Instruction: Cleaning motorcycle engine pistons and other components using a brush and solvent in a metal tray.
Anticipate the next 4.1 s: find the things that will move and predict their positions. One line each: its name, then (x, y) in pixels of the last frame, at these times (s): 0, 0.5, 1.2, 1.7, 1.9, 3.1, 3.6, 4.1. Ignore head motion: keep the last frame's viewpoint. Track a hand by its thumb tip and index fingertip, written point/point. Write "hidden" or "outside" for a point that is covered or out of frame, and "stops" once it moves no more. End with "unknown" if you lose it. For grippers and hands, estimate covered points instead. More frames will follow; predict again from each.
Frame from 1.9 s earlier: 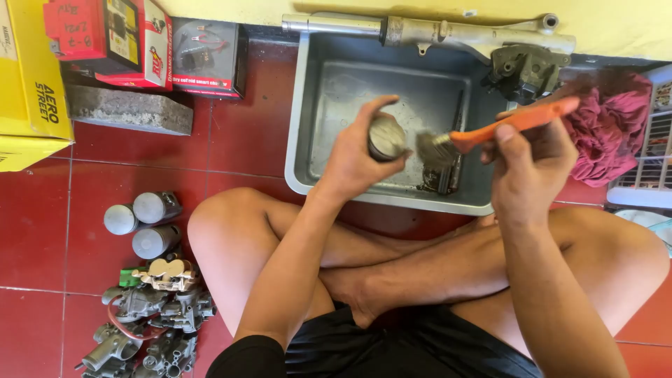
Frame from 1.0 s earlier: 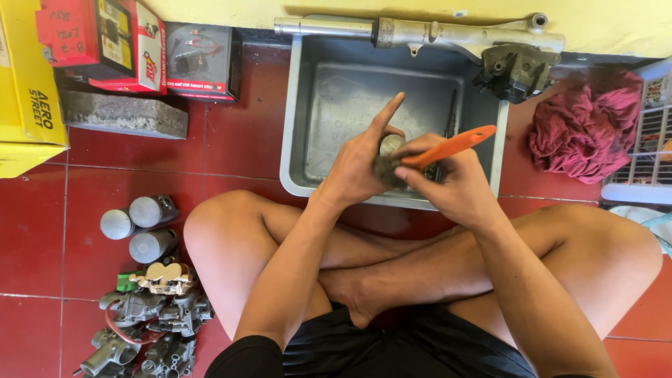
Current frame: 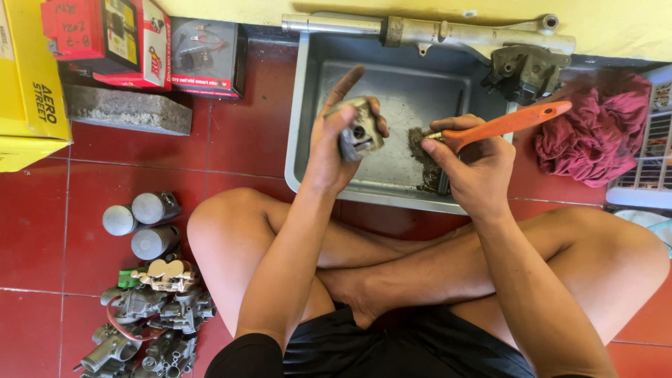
orange-handled paintbrush: (485, 130) (383, 203) (441, 171) (437, 159) (417, 165) (442, 152) (373, 146) (350, 146)
grey metal piston: (357, 128) (327, 119) (394, 154) (344, 121) (356, 127) (337, 108) (364, 152) (343, 158)
left hand: (355, 112)/(363, 69) (298, 92)/(323, 82) (387, 123)/(400, 121) (308, 96)/(348, 95) (321, 103)/(369, 105) (331, 92)/(319, 81) (362, 171)/(357, 137) (312, 125)/(288, 103)
right hand: (427, 141)/(448, 154) (369, 196)/(366, 186) (394, 158)/(400, 147) (401, 152)/(409, 135) (396, 160)/(402, 153) (438, 136)/(437, 147) (368, 169)/(364, 136) (345, 177)/(346, 142)

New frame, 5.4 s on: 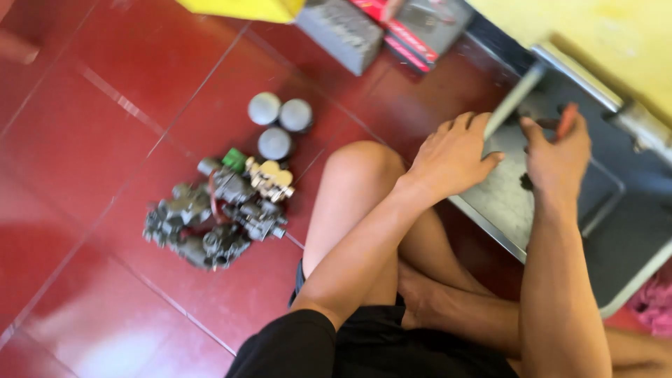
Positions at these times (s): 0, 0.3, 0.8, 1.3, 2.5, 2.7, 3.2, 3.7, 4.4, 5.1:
orange-handled paintbrush: (565, 122) (419, 136) (296, 130) (297, 132) outside (603, 228) (655, 249) (640, 248) (630, 234) (627, 232)
grey metal piston: (275, 144) (276, 143) (277, 141) (268, 149) (538, 170) (540, 180) (566, 194) (556, 211) (560, 197) (559, 206)
left hand: (501, 158)/(489, 121) (307, 135)/(274, 108) (291, 160)/(259, 138) (285, 165)/(250, 135) (550, 148)/(548, 171) (563, 168)/(557, 165) (582, 170)/(589, 175) (577, 183)/(584, 196) (582, 168)/(583, 173) (561, 231)/(608, 182)
right hand: (528, 119)/(558, 112) (425, 95)/(394, 92) (305, 105)/(288, 116) (312, 121)/(304, 122) outside (594, 228)/(608, 223) (651, 242)/(654, 241) (632, 233)/(632, 231) (626, 226)/(628, 222) (590, 219)/(606, 212)

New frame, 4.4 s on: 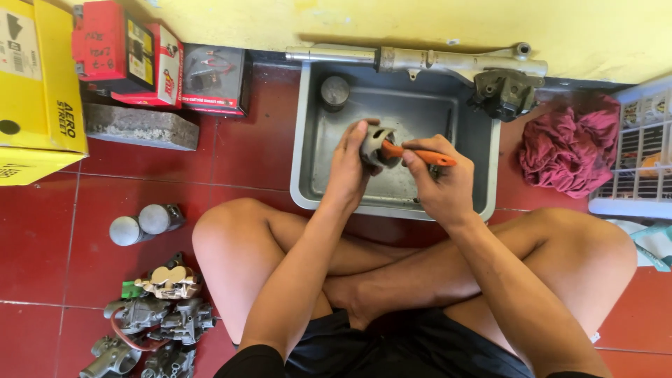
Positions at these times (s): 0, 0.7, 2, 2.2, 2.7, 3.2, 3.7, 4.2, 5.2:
orange-handled paintbrush: (415, 154) (421, 150) (443, 137) (426, 161) (440, 152) (450, 141) (415, 165) (404, 183) (405, 181)
grey metal piston: (379, 148) (381, 157) (390, 164) (388, 167) (391, 166) (344, 146) (344, 138) (376, 157) (358, 146)
left hand: (364, 122)/(377, 122) (394, 175)/(387, 120) (401, 185)/(390, 114) (400, 184)/(387, 116) (398, 186)/(390, 118) (330, 123)/(332, 110) (308, 120)/(346, 118) (364, 128)/(386, 140) (339, 119)/(368, 127)
right hand: (407, 150)/(407, 146) (392, 158)/(398, 145) (407, 142)/(411, 134) (390, 177)/(389, 167) (401, 166)/(399, 151) (415, 136)/(419, 113) (397, 161)/(398, 140) (384, 176)/(384, 170) (387, 171)/(386, 168)

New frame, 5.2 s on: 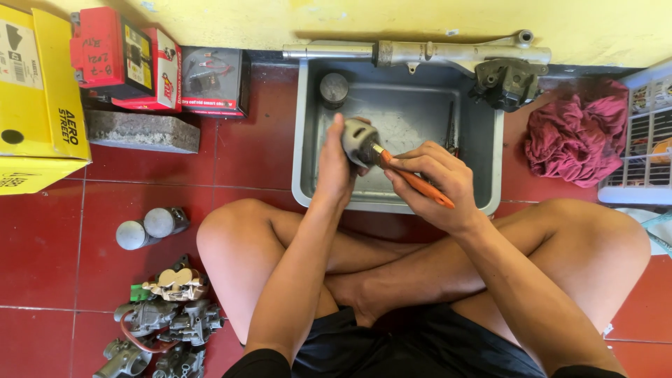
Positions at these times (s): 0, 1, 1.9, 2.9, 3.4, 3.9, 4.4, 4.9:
orange-handled paintbrush: (407, 176) (456, 145) (451, 145) (434, 168) (447, 154) (450, 142) (464, 145) (438, 147)
grey metal piston: (360, 142) (350, 127) (399, 169) (391, 163) (385, 160) (400, 170) (357, 133) (342, 130)
left hand: (340, 115)/(370, 122) (354, 122)/(342, 116) (418, 188)/(407, 151) (408, 185)/(400, 145) (408, 182)/(392, 140) (424, 191)/(406, 153) (341, 118)/(357, 107) (311, 111)/(353, 119)
right hand: (389, 167)/(388, 163) (436, 140)/(444, 136) (402, 151)/(407, 145) (385, 180)/(386, 171) (403, 166)/(405, 156) (403, 147)/(408, 139) (407, 144)/(419, 134) (417, 148)/(428, 138)

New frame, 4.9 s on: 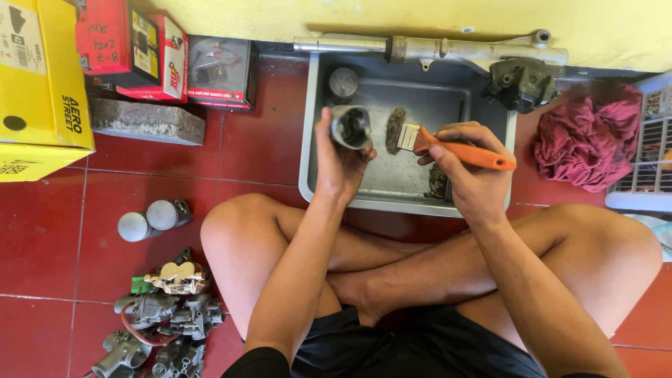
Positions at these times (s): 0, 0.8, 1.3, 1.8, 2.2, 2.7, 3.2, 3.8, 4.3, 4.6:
orange-handled paintbrush: (449, 149) (420, 167) (420, 160) (418, 165) (424, 164) (420, 170) (409, 150) (407, 157) (409, 154) (409, 165)
grey metal piston: (351, 128) (375, 143) (368, 145) (369, 146) (366, 143) (376, 150) (364, 139) (367, 145) (346, 138) (367, 151)
left hand: (320, 108)/(362, 117) (359, 123)/(374, 124) (352, 119)/(369, 124) (353, 121)/(375, 126) (348, 120)/(369, 124) (360, 128)/(379, 133) (349, 118)/(364, 123) (351, 119)/(363, 129) (326, 115)/(344, 121) (348, 130)/(366, 134)
right hand: (428, 149)/(440, 140) (411, 161)/(410, 158) (415, 159)/(414, 155) (407, 164)/(407, 159) (419, 165)/(419, 160) (405, 169)/(405, 160) (424, 155)/(423, 144) (405, 163)/(407, 150) (417, 162)/(418, 150) (410, 170)/(410, 159)

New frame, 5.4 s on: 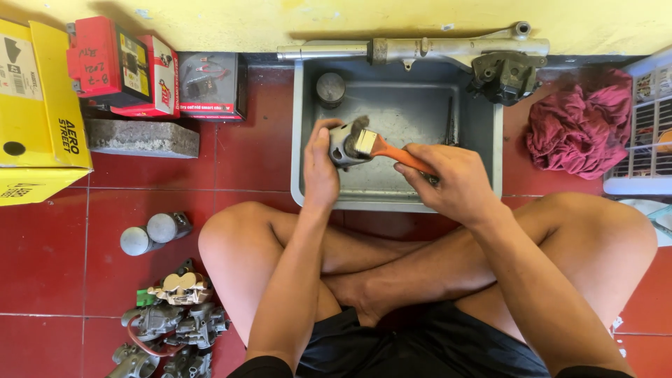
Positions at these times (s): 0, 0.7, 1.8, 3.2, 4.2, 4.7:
orange-handled paintbrush: (395, 153) (405, 164) (404, 161) (438, 134) (470, 109) (408, 119)
grey metal piston: (348, 145) (362, 160) (360, 158) (378, 115) (409, 147) (374, 133)
left hand: (324, 130)/(347, 129) (342, 136)/(367, 138) (342, 137)/(360, 137) (361, 105)/(368, 107) (424, 169)/(413, 116) (390, 150)/(371, 111)
right hand: (403, 165)/(406, 154) (414, 170)/(402, 167) (416, 168)/(418, 157) (451, 146)/(456, 137) (450, 117)/(462, 105) (403, 128)/(398, 117)

